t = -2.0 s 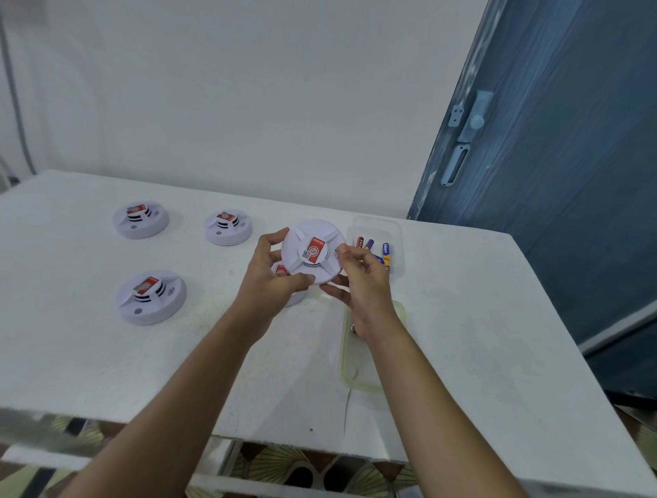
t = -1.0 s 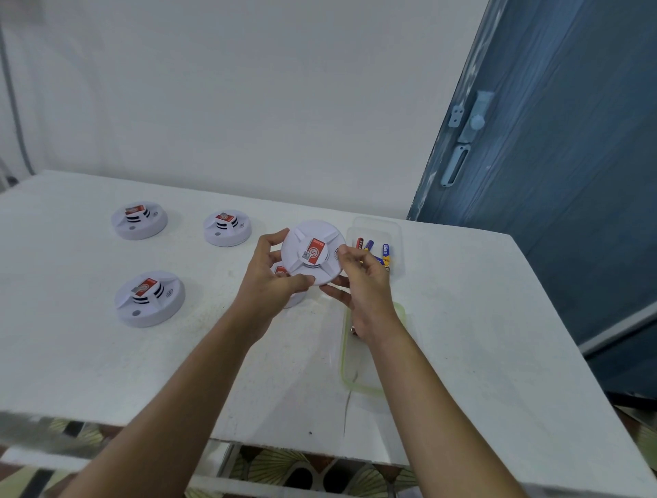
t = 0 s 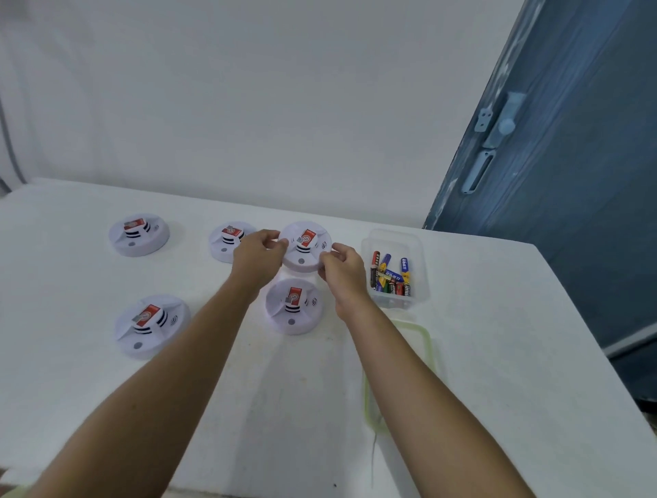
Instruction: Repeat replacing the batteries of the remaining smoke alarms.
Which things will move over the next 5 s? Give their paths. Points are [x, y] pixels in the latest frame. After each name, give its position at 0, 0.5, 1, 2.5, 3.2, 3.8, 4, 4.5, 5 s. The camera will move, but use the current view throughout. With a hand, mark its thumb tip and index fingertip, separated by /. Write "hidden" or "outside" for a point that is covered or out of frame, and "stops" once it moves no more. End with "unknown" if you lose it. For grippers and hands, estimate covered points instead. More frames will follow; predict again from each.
white round smoke alarm: [305, 245] [308, 261] stops
white round smoke alarm: [152, 324] [152, 324] [152, 324] [186, 271] [275, 283] [320, 295] [341, 302] [376, 308] [376, 315]
white plastic mounting plate: hidden hidden hidden hidden [264, 283] [312, 294] [313, 298] [307, 364] [298, 379]
black AA battery: hidden hidden hidden hidden hidden hidden [334, 313] [367, 318] [368, 323]
black AA battery: hidden hidden hidden hidden hidden hidden [329, 319] [362, 324] [362, 329]
left hand: [284, 239]/[280, 236] [289, 259]/[282, 255] [278, 252]/[280, 251] [187, 289]/[162, 252] [272, 297]/[255, 253] [324, 301]/[305, 271] [321, 313]/[310, 285] [318, 380]/[303, 365] [293, 357]/[296, 362]
right hand: [322, 258]/[329, 246] [324, 260]/[318, 267] [317, 259]/[328, 249] [212, 265]/[189, 262] [293, 258]/[273, 249] [334, 262]/[316, 258] [357, 268]/[340, 267] [398, 278]/[379, 271] [402, 284]/[379, 281]

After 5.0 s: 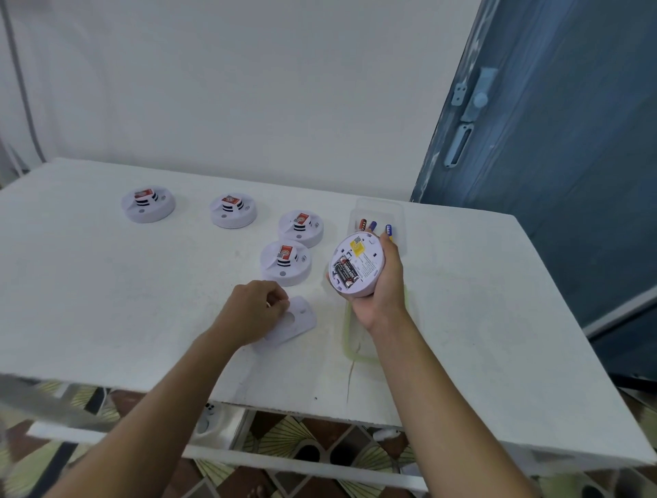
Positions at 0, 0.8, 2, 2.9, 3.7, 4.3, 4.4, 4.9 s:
white round smoke alarm: [356, 265] [354, 266] [385, 263] [387, 270] [422, 273] [421, 275] [415, 273] [403, 274]
white plastic mounting plate: [287, 320] [326, 315] stops
black AA battery: [348, 270] [342, 270] [375, 270] [378, 274] [375, 266] [375, 319] stops
black AA battery: [343, 275] [337, 275] [370, 273] [372, 277] [408, 281] [405, 283] [400, 281] [389, 282]
left hand: [283, 301]/[286, 305] [341, 281]/[335, 254] [378, 280]/[368, 258] [380, 288]/[364, 270] [375, 272]/[388, 263] [395, 291]/[395, 260] [405, 290]/[399, 243] [395, 297]/[384, 259]
right hand: [377, 235]/[357, 234] [369, 238]/[352, 235] [397, 234]/[386, 229] [401, 242]/[389, 239] [441, 249]/[431, 243] [446, 253]/[432, 244] [438, 250]/[425, 242] [418, 246]/[405, 241]

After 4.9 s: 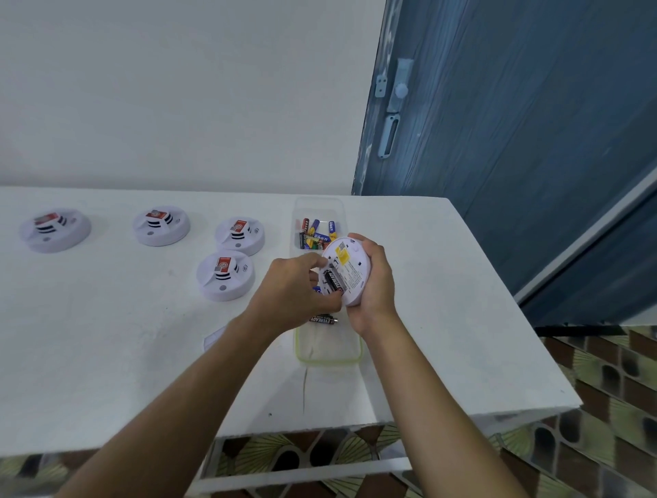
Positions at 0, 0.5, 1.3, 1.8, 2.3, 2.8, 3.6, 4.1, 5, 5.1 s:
white round smoke alarm: [345, 271] [349, 272] [372, 267] [375, 258] [384, 240] [386, 237] [395, 232] [396, 242] [382, 245] [384, 241]
black AA battery: [332, 281] [334, 283] [323, 266] [323, 282] stops
blue and yellow AA battery: hidden hidden hidden hidden hidden hidden [382, 235] [385, 245] [373, 249] [375, 245]
left hand: [340, 295]/[325, 258] [338, 291]/[337, 281] [308, 270]/[319, 269] [318, 265]/[322, 267] [317, 230]/[324, 230] [326, 220]/[335, 212] [383, 229]/[377, 222] [385, 235]/[377, 225] [353, 224]/[361, 238] [338, 217]/[346, 225]
right hand: [354, 242]/[342, 238] [359, 244]/[349, 242] [386, 241]/[378, 235] [391, 233]/[379, 228] [401, 217]/[390, 211] [402, 214]/[391, 207] [412, 209]/[396, 202] [412, 218]/[397, 211] [397, 219]/[385, 216] [400, 218]/[387, 212]

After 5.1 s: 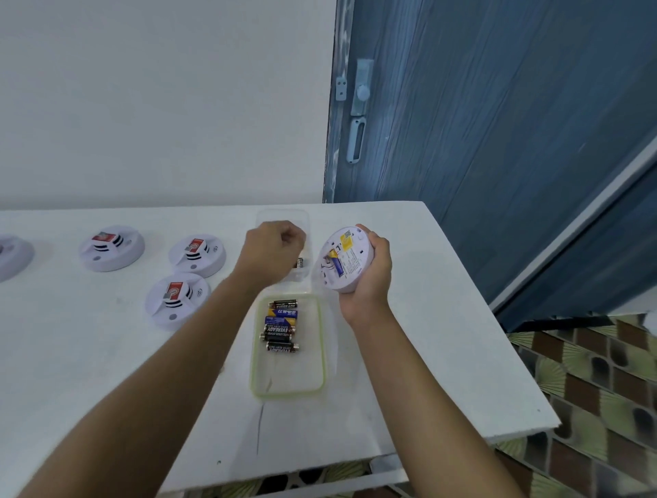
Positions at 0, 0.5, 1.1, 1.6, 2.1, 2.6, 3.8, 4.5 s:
white round smoke alarm: [345, 258] [353, 244] [346, 242] [325, 245] [277, 259] [225, 284] [217, 279] [204, 273]
white plastic mounting plate: [201, 371] [201, 371] [201, 371] [201, 371] [201, 371] [201, 371] [113, 294] [180, 272]
blue and yellow AA battery: [336, 263] [344, 247] [337, 246] [313, 249] [265, 263] [213, 292] [205, 286] hidden
blue and yellow AA battery: hidden hidden [297, 211] [305, 256] [257, 272] [206, 298] [201, 294] hidden
left hand: [296, 234]/[305, 241] [299, 246]/[297, 229] [309, 221]/[305, 209] [303, 268]/[308, 247] [261, 287]/[257, 276] [213, 318]/[196, 319] [127, 288]/[130, 260] [194, 279]/[178, 234]
right hand: [361, 232]/[347, 226] [370, 220]/[356, 214] [365, 218]/[351, 212] [344, 222]/[327, 212] [293, 228]/[277, 225] [240, 252]/[221, 250] [233, 246]/[215, 241] [210, 242]/[184, 246]

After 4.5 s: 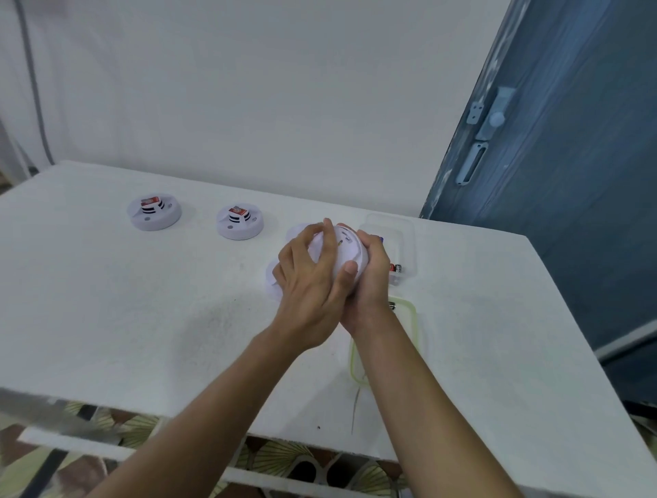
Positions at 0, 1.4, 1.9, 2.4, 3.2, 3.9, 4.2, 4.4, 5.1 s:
white round smoke alarm: [342, 258] [345, 255] [340, 256] [343, 269] [338, 255] [329, 246] [330, 239] stops
white plastic mounting plate: [334, 252] [337, 255] [334, 254] [338, 265] hidden hidden hidden hidden hidden
left hand: [345, 261]/[328, 219] [348, 263]/[345, 232] [348, 265]/[328, 217] [347, 282]/[349, 243] [321, 266]/[320, 239] [301, 225]/[302, 229] [323, 263]/[309, 214] [321, 265]/[306, 217] [315, 264]/[302, 216]
right hand: [350, 232]/[323, 231] [361, 226]/[341, 221] [357, 226]/[337, 220] [360, 239]/[329, 243] [367, 238]/[335, 238] [354, 236]/[343, 242] [355, 233]/[351, 237] [354, 236]/[351, 238] [351, 235]/[346, 243]

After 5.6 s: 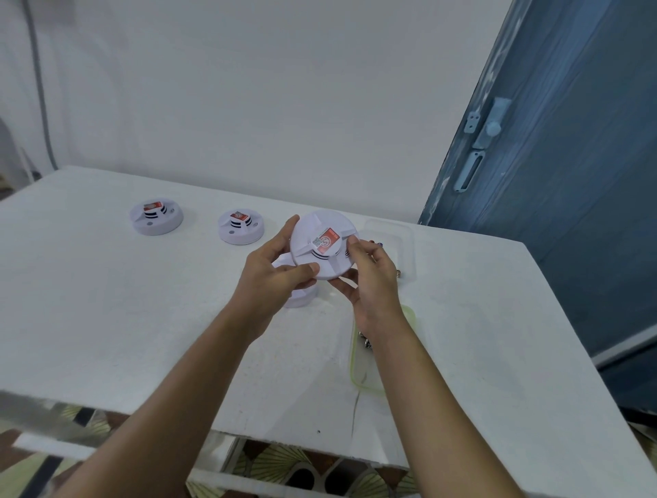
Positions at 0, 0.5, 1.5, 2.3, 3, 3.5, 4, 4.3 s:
white round smoke alarm: [323, 244] [298, 242] [212, 254] [219, 260] stops
white round smoke alarm: [240, 226] [240, 226] [240, 226] [240, 226] [240, 224] [239, 206] [289, 217] [322, 239]
left hand: [314, 267]/[300, 220] [293, 248]/[283, 222] [210, 254]/[214, 255] [226, 263]/[213, 253] [216, 221]/[214, 228] [227, 216]/[214, 202] [260, 243]/[266, 211] [296, 255]/[302, 237]
right hand: [347, 240]/[343, 247] [331, 238]/[332, 237] [268, 243]/[263, 270] [268, 242]/[269, 263] [239, 228]/[254, 227] [244, 206]/[266, 197] [316, 201]/[287, 202] [349, 212]/[324, 206]

